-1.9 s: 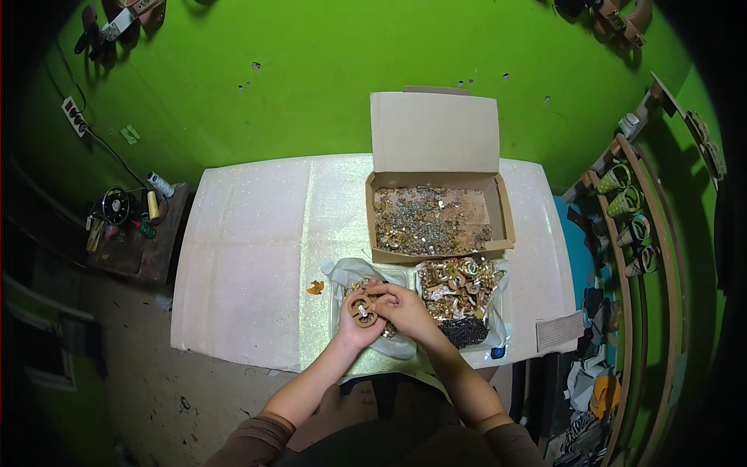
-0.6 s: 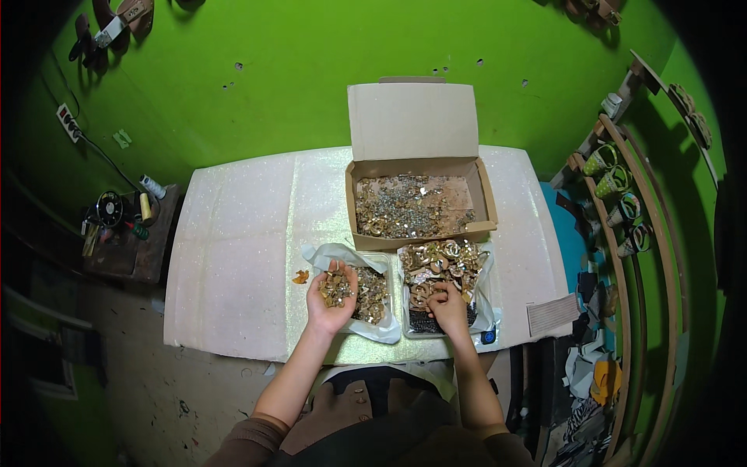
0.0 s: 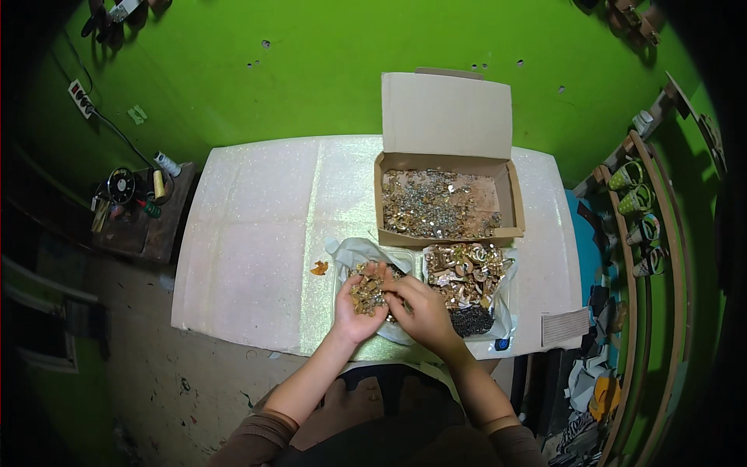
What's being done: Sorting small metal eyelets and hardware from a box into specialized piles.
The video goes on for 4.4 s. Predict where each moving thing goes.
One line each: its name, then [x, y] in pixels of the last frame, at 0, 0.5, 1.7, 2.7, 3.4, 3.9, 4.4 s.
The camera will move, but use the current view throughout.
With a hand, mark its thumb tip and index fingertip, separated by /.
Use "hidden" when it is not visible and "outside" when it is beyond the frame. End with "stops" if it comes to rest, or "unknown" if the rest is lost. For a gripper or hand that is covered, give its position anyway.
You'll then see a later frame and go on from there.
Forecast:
handful of small metal eyelets and hardware: [368, 295] [363, 295] [355, 296] [360, 299] [356, 299] [359, 296] [350, 292]
left hand: [359, 278]/[371, 266] [356, 276]/[369, 267] [350, 274]/[361, 264] [353, 276]/[366, 265] [353, 277]/[368, 264] [350, 277]/[361, 264] [343, 273]/[349, 261]
right hand: [392, 299]/[387, 288] [386, 286]/[384, 281] [391, 281]/[389, 274] [376, 292]/[379, 287] [369, 302]/[365, 289] [383, 289]/[383, 286] [399, 282]/[394, 275]

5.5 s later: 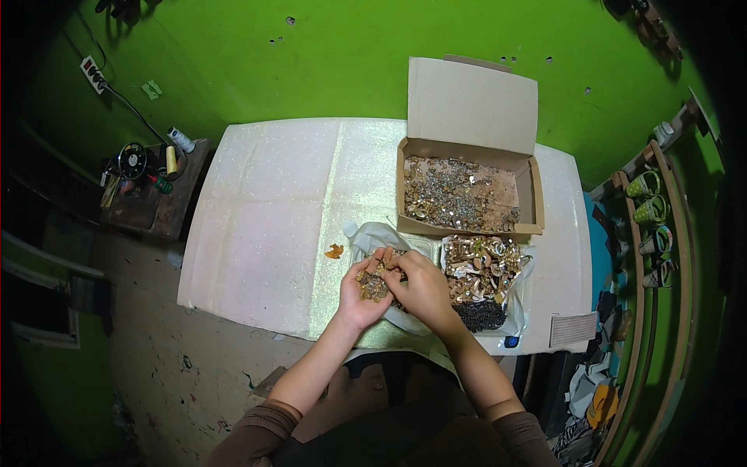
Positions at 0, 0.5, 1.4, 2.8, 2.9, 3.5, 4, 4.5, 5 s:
right hand: [390, 273]/[395, 266] [409, 269]/[409, 264] [422, 260]/[418, 254] [379, 306]/[379, 292] [370, 306]/[373, 291] [388, 287]/[393, 281] [412, 273]/[410, 264] [389, 295]/[388, 283] [389, 296]/[386, 281]

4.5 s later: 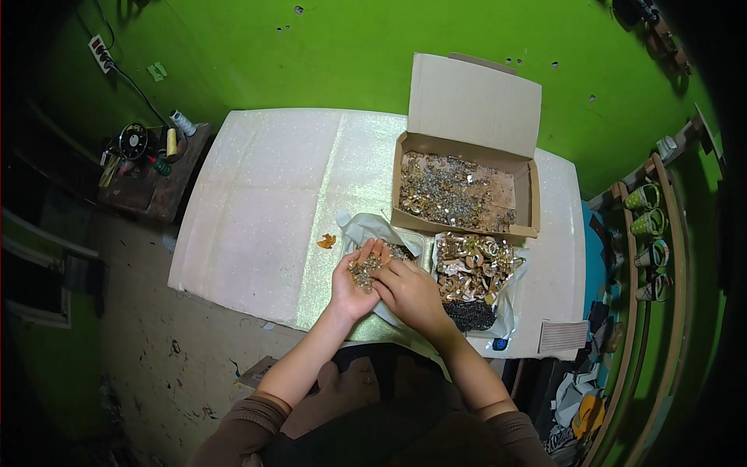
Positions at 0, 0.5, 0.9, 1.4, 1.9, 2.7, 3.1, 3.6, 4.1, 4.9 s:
handful of small metal eyelets and hardware: [364, 271] [364, 274] [360, 270] [366, 273] [369, 270] [367, 271] [370, 270] [367, 269] [373, 270] [381, 268]
left hand: [357, 251]/[371, 241] [361, 253]/[376, 241] [355, 252]/[366, 241] [358, 253]/[373, 240] [359, 252]/[375, 239] [361, 253]/[379, 238] [359, 253]/[376, 238] [362, 253]/[382, 239] [362, 252]/[379, 239] [380, 262]/[384, 237]
right hand: [379, 287]/[378, 275] [378, 288]/[376, 274] [398, 280]/[395, 265] [370, 290]/[378, 259] [383, 276]/[386, 256] [370, 283]/[379, 259] [393, 273]/[394, 260] [373, 280]/[379, 265] [406, 261]/[408, 253] [399, 259]/[384, 256]

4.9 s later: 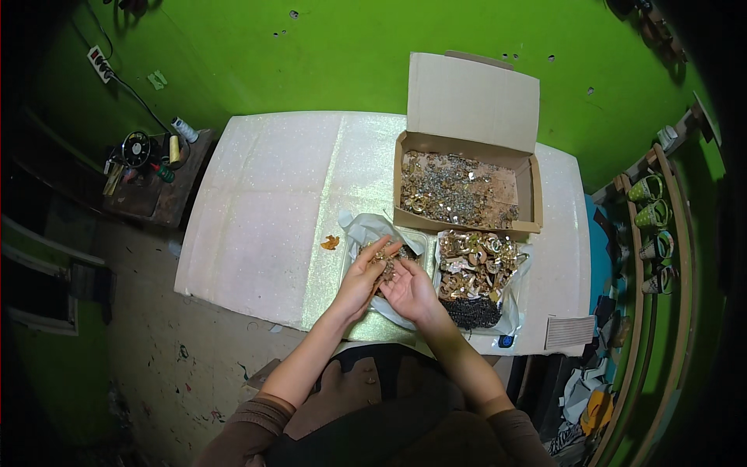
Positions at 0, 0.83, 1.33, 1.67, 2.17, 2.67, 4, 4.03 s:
handful of small metal eyelets and hardware: [384, 267] [408, 270] [409, 269] hidden hidden hidden hidden hidden
left hand: [383, 261]/[386, 236] [365, 255]/[370, 234] [364, 256]/[368, 234] [371, 252]/[382, 236] [369, 246]/[382, 237] [361, 247]/[374, 238] [440, 223]/[443, 210] [441, 220]/[443, 207]
right hand: [402, 258]/[387, 256] [421, 253]/[400, 250] [422, 242]/[403, 239] [416, 254]/[399, 249] [399, 269]/[390, 253] [401, 277]/[389, 243] [506, 234]/[501, 219] [509, 231]/[503, 216]

